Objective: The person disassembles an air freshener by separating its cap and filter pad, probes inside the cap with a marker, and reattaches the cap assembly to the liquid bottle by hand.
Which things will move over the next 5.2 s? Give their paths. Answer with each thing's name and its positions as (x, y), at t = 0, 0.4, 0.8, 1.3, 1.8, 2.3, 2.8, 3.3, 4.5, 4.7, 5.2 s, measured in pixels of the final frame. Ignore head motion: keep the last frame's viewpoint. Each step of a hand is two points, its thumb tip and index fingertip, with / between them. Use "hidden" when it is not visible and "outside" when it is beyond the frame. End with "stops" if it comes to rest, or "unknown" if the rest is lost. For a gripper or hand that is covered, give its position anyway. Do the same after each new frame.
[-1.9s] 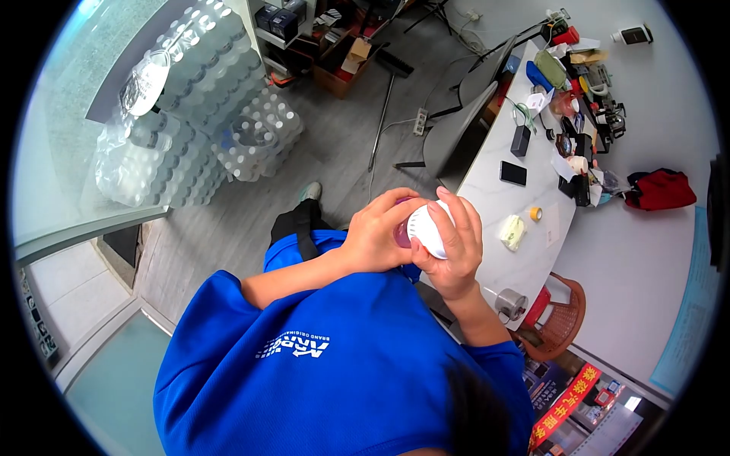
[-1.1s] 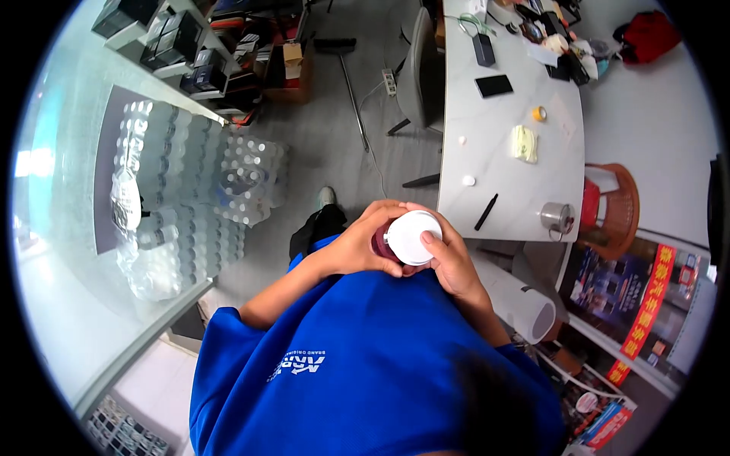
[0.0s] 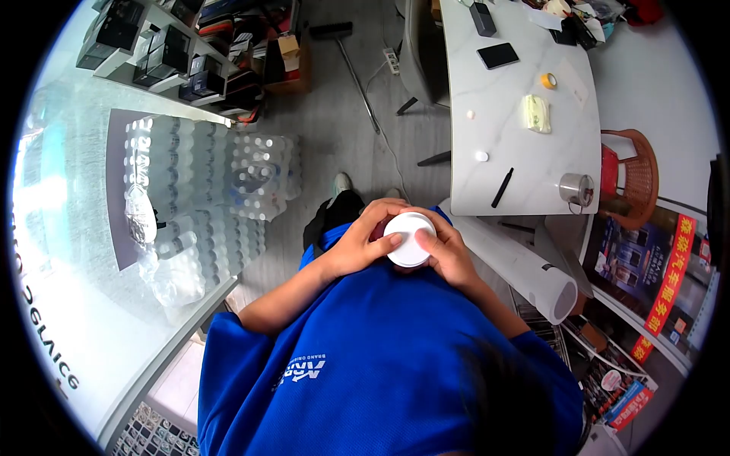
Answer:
pink air freshener bottle with white vented cap: (405, 237) (404, 235) (408, 213) (416, 176) (222, 9) (329, 109) (296, 87) outside hidden hidden hidden
left hand: (400, 240)/(408, 214) (399, 234)/(406, 209) (410, 229)/(407, 200) (421, 227)/(420, 154) (191, 141)/outside (302, 174)/(329, 69) (312, 113)/(262, 36) (402, 5)/outside unknown
right hand: (421, 227)/(403, 214) (424, 210)/(401, 209) (417, 213)/(408, 192) (479, 148)/(436, 139) (485, 118)/(461, 71) (490, 98)/(496, 7) (383, 89)/(351, 78) (394, 57)/(310, 44) (484, 51)/(366, 23) (495, 60)/(369, 37) (536, 86)/(390, 10)

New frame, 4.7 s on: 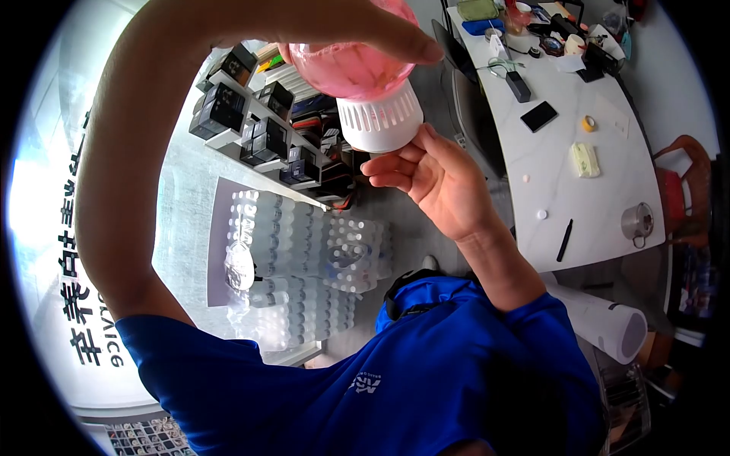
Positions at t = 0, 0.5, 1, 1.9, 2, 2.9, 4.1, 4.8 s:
pink air freshener bottle with white vented cap: (364, 74) (367, 78) (383, 85) (373, 72) (374, 77) (339, 77) (358, 118) outside
left hand: (487, 68)/(373, 30) (478, 89)/(348, 37) (510, 94)/(342, 18) (381, 129)/outside (342, 131)/outside (305, 140)/outside (268, 222)/(263, 162) (361, 174)/(355, 153)
right hand: (430, 122)/(380, 129) (441, 125)/(385, 116) (459, 125)/(394, 118) (448, 121)/(393, 108) (447, 121)/(387, 113) (439, 119)/(360, 131) (520, 249)/(425, 117) (588, 93)/(457, 26)

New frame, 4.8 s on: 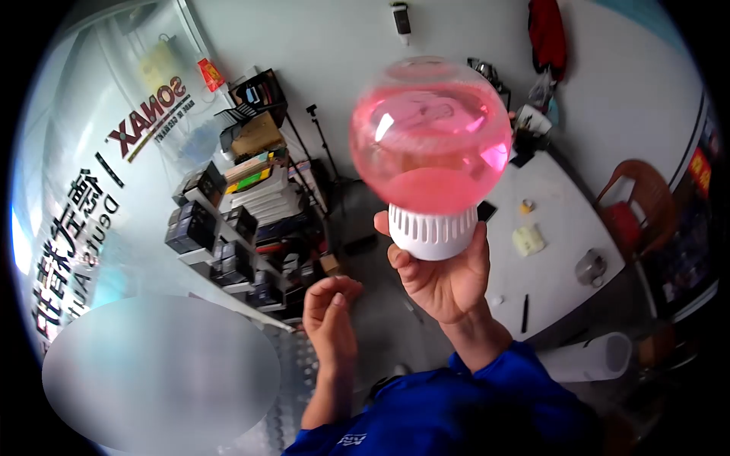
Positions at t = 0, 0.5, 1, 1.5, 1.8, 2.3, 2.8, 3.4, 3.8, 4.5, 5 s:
pink air freshener bottle with white vented cap: (431, 157) (462, 120) (439, 234) (447, 210) (375, 181) (344, 202) (356, 233) (369, 243) (421, 236) (460, 258) (454, 233)
left hand: (340, 297)/(334, 281) (362, 228)/(352, 181) (359, 382)/(285, 216) (377, 395)/(318, 214) (378, 293)/(305, 166) (382, 258)/(338, 192) (391, 273)/(353, 229) (401, 264)/(369, 236) (445, 253)/(416, 230) (472, 272)/(456, 255) (466, 242)/(452, 228)
right hand: (485, 219)/(403, 192) (499, 182)/(416, 164) (435, 360)/(376, 284) (437, 343)/(395, 261) (405, 293)/(415, 201) (345, 268)/(411, 214) (360, 275)/(405, 239) (440, 290)/(461, 256) (497, 320)/(511, 306) (495, 305)/(504, 295) (481, 283)/(488, 274)

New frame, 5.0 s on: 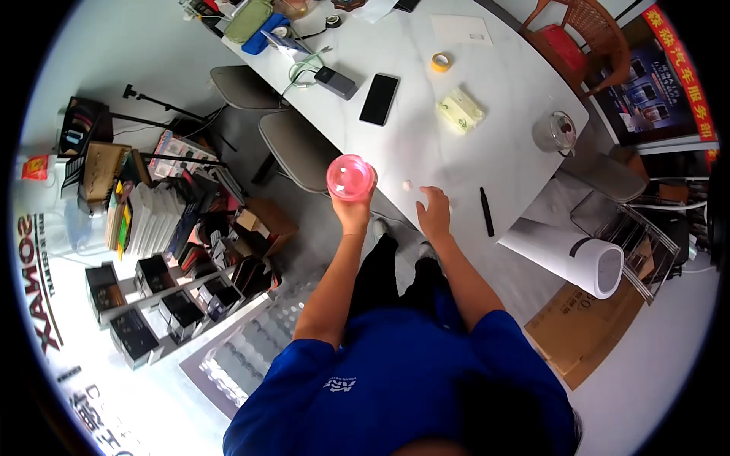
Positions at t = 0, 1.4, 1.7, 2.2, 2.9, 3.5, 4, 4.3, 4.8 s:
pink air freshener bottle with white vented cap: (351, 179) (366, 138) stops
small white screw cap: (447, 209) (447, 209) (447, 209) (447, 209) (444, 211) (402, 250) (417, 272) (428, 278) (483, 266)
small pale pink round pad: (406, 185) (414, 193) (453, 218) (456, 219) (389, 228) hidden hidden hidden hidden
left hand: (375, 179)/(345, 164) (396, 186)/(397, 177) (422, 169)/(424, 152) (416, 217)/(415, 207) (383, 219)/(392, 217) (399, 238)/(408, 236) (410, 260)/(423, 254) (425, 268)/(438, 266) (404, 250)/(405, 238)
right hand: (418, 203)/(422, 189) (410, 193)/(412, 188) (449, 217)/(452, 213) (451, 217)/(453, 211) (440, 219)/(446, 206) (432, 259)/(438, 241) (421, 282)/(428, 268) (429, 284)/(435, 272) (489, 261)/(484, 250)

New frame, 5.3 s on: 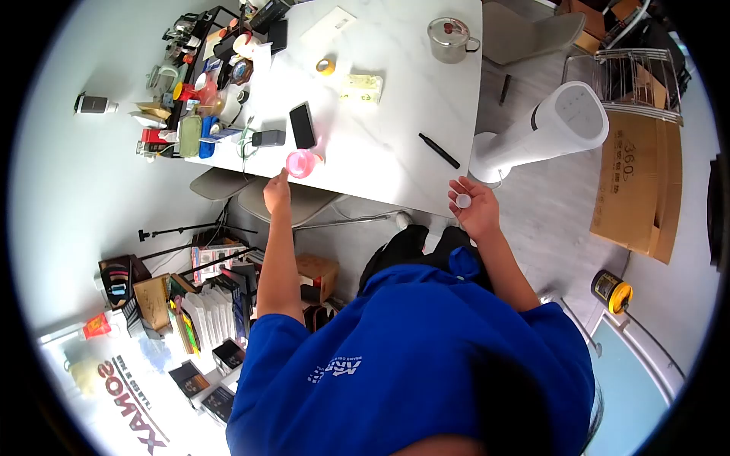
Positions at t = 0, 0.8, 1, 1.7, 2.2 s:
pink air freshener bottle with white vented cap: (302, 163) (301, 160) (275, 160) (118, 249) (100, 303)
small white screw cap: (463, 201) (425, 203) (412, 204) (352, 247) (367, 242)
left hand: (279, 171)/(286, 174) (311, 170)/(288, 154) (279, 169)/(258, 148) (105, 273)/(103, 210) (107, 355)/(75, 249)
right hand: (476, 184)/(460, 180) (444, 186)/(425, 178) (424, 184)/(404, 180) (347, 223)/(333, 234) (363, 219)/(348, 230)

